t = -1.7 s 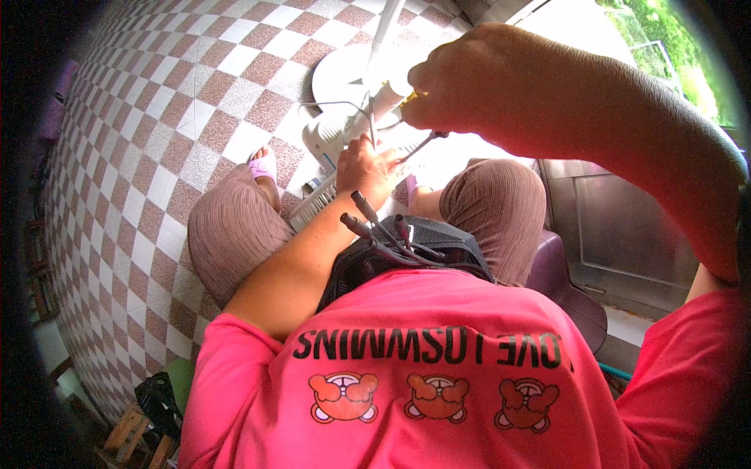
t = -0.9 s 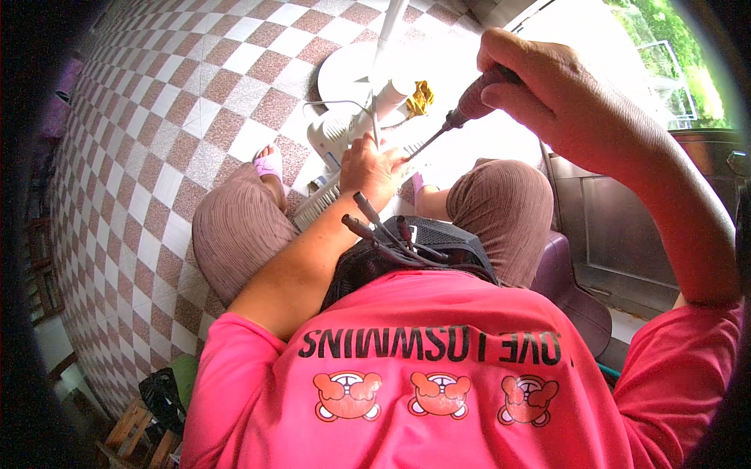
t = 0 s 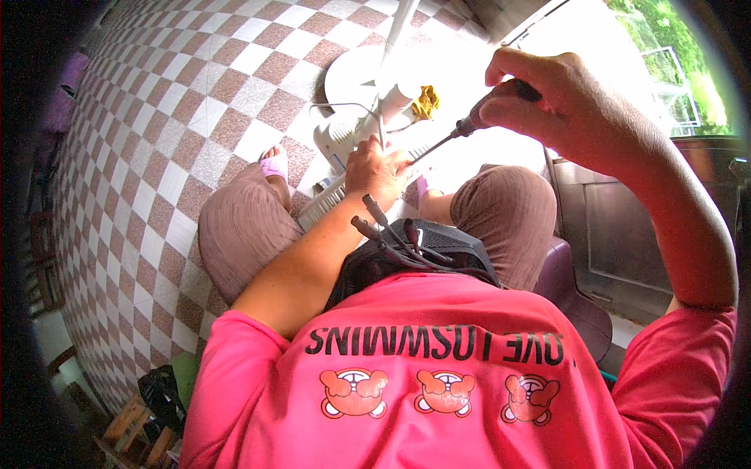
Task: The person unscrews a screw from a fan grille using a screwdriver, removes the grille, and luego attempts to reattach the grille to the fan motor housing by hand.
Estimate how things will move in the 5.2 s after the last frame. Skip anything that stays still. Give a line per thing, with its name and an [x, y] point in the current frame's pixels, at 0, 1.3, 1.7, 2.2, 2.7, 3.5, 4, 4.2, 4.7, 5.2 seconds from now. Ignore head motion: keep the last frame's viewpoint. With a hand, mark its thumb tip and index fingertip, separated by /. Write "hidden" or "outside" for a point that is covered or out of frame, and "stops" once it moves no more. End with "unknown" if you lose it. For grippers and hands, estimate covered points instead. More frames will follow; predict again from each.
screwdriver with dark red handle: [465, 127] [451, 114] [455, 113] [471, 113] [475, 117] [484, 133] [483, 130] [479, 134] [470, 126] [473, 120]
right hand: [497, 104]/[507, 95] [481, 83]/[491, 70] [480, 65]/[510, 67] [491, 81]/[501, 81] [481, 79]/[499, 81] [480, 93]/[510, 100] [491, 119]/[465, 80] [483, 129]/[449, 90] [478, 84]/[493, 75] [475, 94]/[476, 88]

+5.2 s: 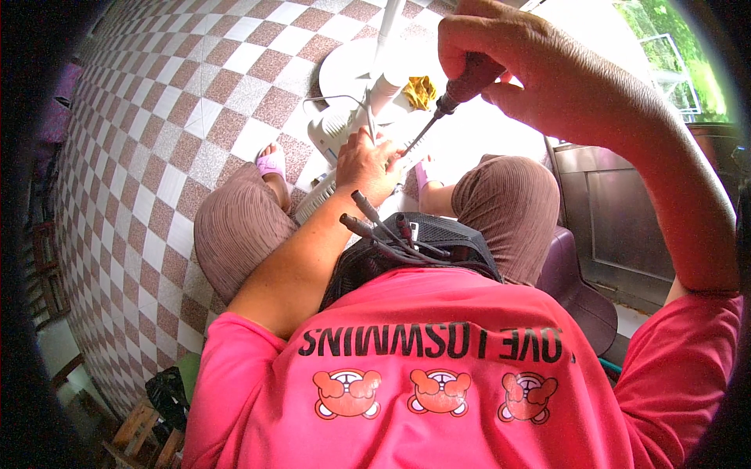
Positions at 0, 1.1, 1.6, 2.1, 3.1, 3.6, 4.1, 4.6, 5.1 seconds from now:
screwdriver with dark red handle: [446, 104] [512, 80] [506, 134] [451, 159] [445, 144] stops
white fan head with motor housing: [345, 148] [345, 146] [375, 135] [371, 137] [365, 126] [354, 118] [356, 148] [360, 130] [338, 119]
white round front fan grille: hidden hidden [401, 166] [398, 162] [390, 157] [372, 166] [366, 183] [370, 167] [351, 159]
left hand: [397, 159]/[398, 150] [394, 162]/[395, 151] [386, 163]/[382, 154] [363, 164]/[359, 156] [373, 148]/[367, 145] [361, 142]/[359, 136] [340, 136]/[345, 129] [333, 128]/[332, 113] [307, 119]/[306, 107]
right hand: [462, 80]/[464, 73] [547, 67]/[538, 61] [518, 144]/[513, 147] [453, 178]/[454, 179] [440, 126]/[432, 114] [373, 145]/[369, 133] [380, 119]/[389, 110] [551, 267]/[551, 268] [532, 283]/[534, 281]

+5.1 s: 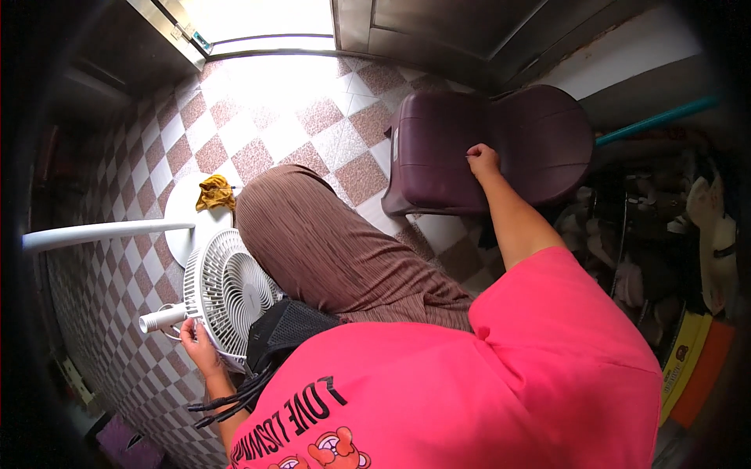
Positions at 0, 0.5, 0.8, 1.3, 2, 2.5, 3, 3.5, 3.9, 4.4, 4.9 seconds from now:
white fan head with motor housing: [205, 295] [208, 301] [211, 307] [199, 315] [199, 315] [198, 318] [197, 317] [198, 317] [198, 316] [206, 307] [206, 305]
white round front fan grille: [241, 295] [242, 298] [241, 305] [231, 319] [229, 314] [227, 317] [225, 316] [226, 315] [229, 317] [236, 305] [234, 304]
left hand: [197, 324]/[190, 319] [205, 324]/[197, 316] [214, 317]/[208, 311] [214, 314]/[199, 308] [223, 313]/[198, 304] [222, 311]/[199, 304] [218, 311]/[194, 302] [218, 308]/[196, 301] [218, 309]/[196, 301] [213, 311]/[192, 304] [206, 318]/[187, 310]
right hand: [470, 157]/[468, 153] [464, 132]/[461, 125] [298, 123]/[282, 114] [231, 306]/[199, 309] [226, 304]/[200, 306] [216, 308]/[200, 307] [216, 309]/[215, 298] [213, 303]/[212, 300] [207, 296]/[209, 294] [224, 254]/[208, 245] [221, 247]/[209, 233]

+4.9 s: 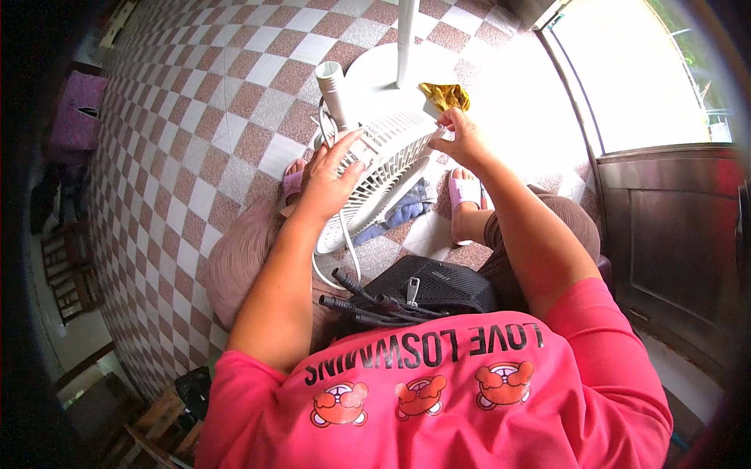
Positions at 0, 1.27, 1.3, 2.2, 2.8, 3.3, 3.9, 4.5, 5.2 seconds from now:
white fan head with motor housing: [361, 150] [342, 132] [343, 128] [334, 130] [340, 150] [347, 148] [343, 159] [344, 145] [350, 146]
white round front fan grille: [385, 188] [363, 168] [364, 167] [362, 164] [368, 170] [359, 190] [358, 193] [358, 182] [378, 161]
left hand: [360, 162]/[356, 132] [336, 119]/[342, 108] [335, 118]/[340, 107] [317, 123]/[322, 111] [348, 136]/[358, 109] [362, 125]/[375, 97] [364, 116]/[379, 92] [363, 110]/[370, 89] [377, 131]/[365, 96]
right hand: [430, 143]/[439, 122] [426, 126]/[440, 124] [425, 125]/[439, 124] [414, 131]/[424, 134] [392, 147]/[391, 135] [370, 166]/[356, 145] [373, 162]/[359, 151] [358, 198]/[342, 196] [365, 208]/[349, 205]

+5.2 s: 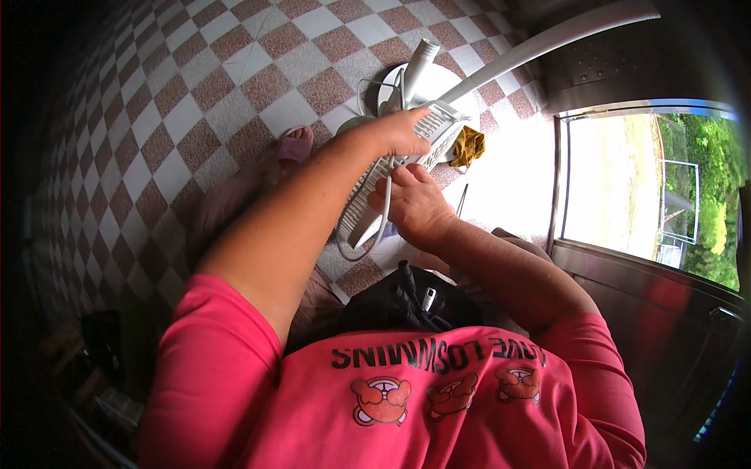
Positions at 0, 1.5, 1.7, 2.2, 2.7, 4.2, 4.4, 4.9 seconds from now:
white fan head with motor housing: [397, 147] [391, 143] [392, 145] [398, 144] [402, 143] [364, 139] [365, 135] [383, 139]
white round front fan grille: [417, 174] [412, 174] [410, 178] [424, 175] [426, 174] [395, 166] [395, 170] [411, 168]
left hand: [425, 146]/[425, 108] [422, 159]/[424, 114] [423, 167]/[426, 117] [416, 179]/[423, 131] [406, 175]/[418, 128] [352, 180]/[353, 159] [360, 182]/[357, 146] [380, 163]/[386, 113]
right hand: [390, 212]/[375, 202] [388, 213]/[380, 208] [391, 223]/[382, 214] [381, 243]/[374, 230] [370, 240]/[367, 229] [363, 184]/[352, 177] [362, 186]/[348, 177] [398, 188]/[385, 184]

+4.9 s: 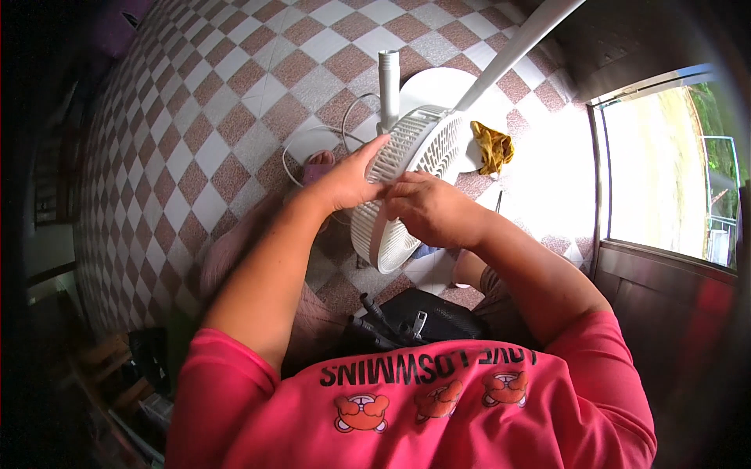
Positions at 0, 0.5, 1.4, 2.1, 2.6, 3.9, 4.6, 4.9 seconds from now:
white fan head with motor housing: [387, 164] [395, 166] [393, 171] [415, 175] [420, 177] [394, 167] [389, 158] [396, 152]
white round front fan grille: [420, 191] [425, 193] [420, 205] [437, 219] [445, 217] [418, 211] [414, 207] [430, 202]
left hand: [389, 188]/[390, 135] [402, 188]/[401, 135] [408, 181]/[402, 156] [424, 211]/[436, 179] [422, 217]/[435, 181] [397, 183]/[396, 142] [383, 167]/[380, 126] [385, 168]/[380, 130]
right hand: [405, 215]/[391, 212] [468, 137]/[461, 119] [458, 157]/[456, 140] [473, 197]/[475, 184] [473, 207]/[471, 193] [467, 166]/[464, 152] [467, 157]/[466, 138] [475, 150]/[476, 132]

